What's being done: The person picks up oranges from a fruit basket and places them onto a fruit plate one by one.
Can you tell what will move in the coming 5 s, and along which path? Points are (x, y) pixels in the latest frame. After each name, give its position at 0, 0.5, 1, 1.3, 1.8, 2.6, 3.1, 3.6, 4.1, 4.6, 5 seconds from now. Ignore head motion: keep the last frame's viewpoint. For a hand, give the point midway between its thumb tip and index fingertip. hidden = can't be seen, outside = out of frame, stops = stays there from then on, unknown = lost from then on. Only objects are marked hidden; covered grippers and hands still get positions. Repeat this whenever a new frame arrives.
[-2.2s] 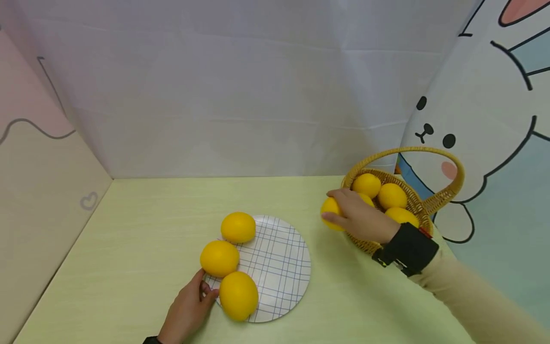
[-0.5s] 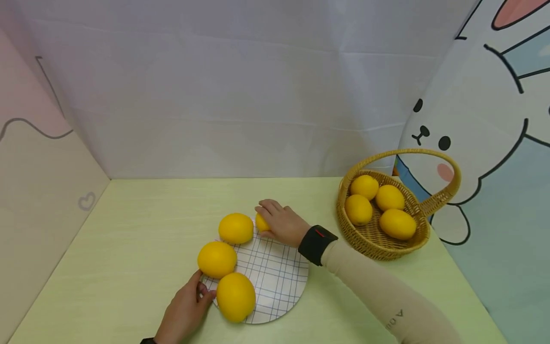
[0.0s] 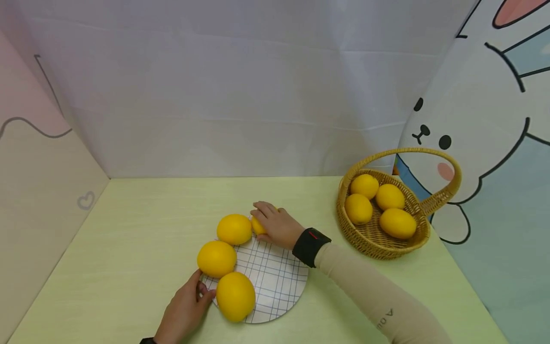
right hand: (252, 226) (250, 226) (250, 225) (252, 224) (253, 222) (282, 210) (326, 194) (363, 184) (361, 187) (350, 198) (345, 203)

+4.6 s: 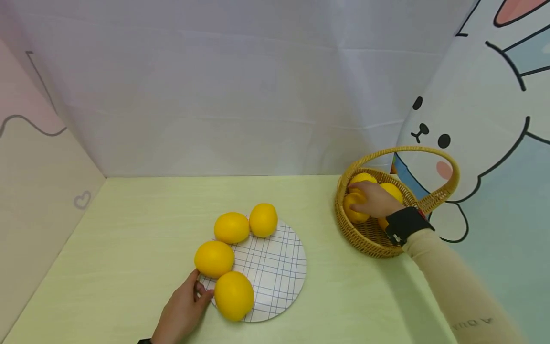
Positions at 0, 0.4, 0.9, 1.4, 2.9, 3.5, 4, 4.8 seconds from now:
yellow orange: (356, 207) (354, 206) (354, 208) (353, 208) (358, 198) (364, 200) (352, 213) (293, 241)
right hand: (349, 197) (344, 202) (343, 206) (343, 207) (347, 199) (353, 200) (339, 213) (283, 250)

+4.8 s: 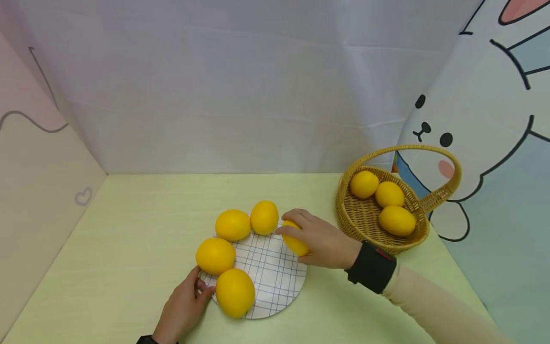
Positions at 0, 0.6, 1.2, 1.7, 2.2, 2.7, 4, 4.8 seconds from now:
yellow orange: (296, 238) (261, 246) (251, 252) (249, 253) (249, 252) stops
right hand: (285, 247) (253, 257) (241, 260) (239, 258) (240, 258) (250, 251) (340, 206) (377, 194)

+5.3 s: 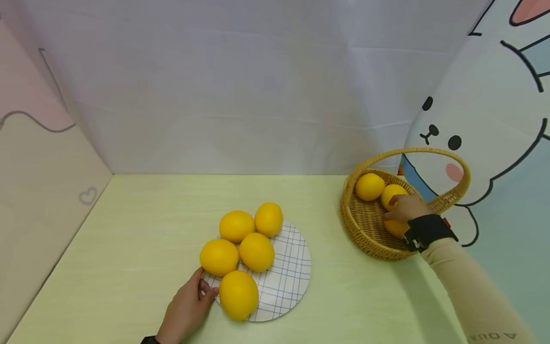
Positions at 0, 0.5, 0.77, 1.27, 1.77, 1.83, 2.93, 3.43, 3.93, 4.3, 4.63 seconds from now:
yellow orange: (400, 225) (400, 224) (398, 224) (398, 224) (395, 222) (395, 222) (391, 213) (378, 217) (348, 234) (323, 253) (299, 273)
right hand: (385, 211) (384, 219) (386, 223) (386, 224) (381, 215) (380, 214) (378, 205) (369, 211) (337, 230) (313, 252) (289, 272)

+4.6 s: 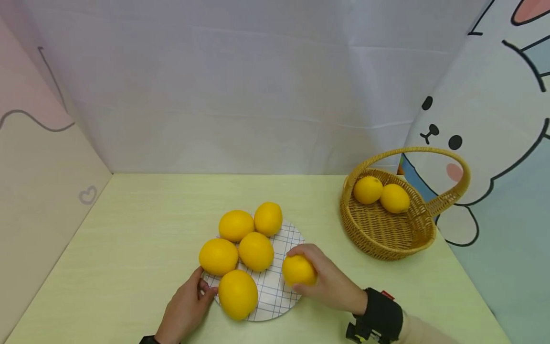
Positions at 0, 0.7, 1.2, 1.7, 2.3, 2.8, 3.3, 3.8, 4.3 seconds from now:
yellow orange: (299, 272) (276, 289) stops
right hand: (289, 272) (265, 288) (263, 289) (263, 284) (266, 282) (269, 277) (298, 240) (350, 192) (371, 170)

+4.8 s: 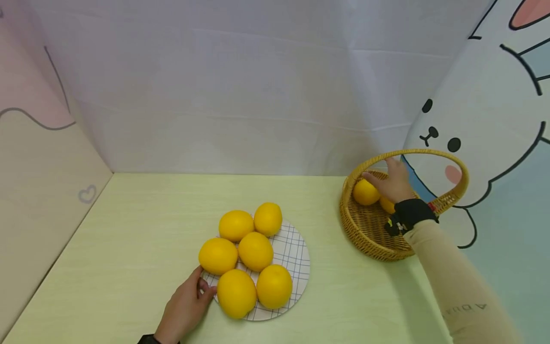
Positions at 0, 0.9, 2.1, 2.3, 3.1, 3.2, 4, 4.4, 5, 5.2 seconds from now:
yellow orange: (366, 191) (365, 191) (363, 192) (363, 191) (371, 191) (371, 192) (351, 206) (332, 214) (295, 233) (290, 238)

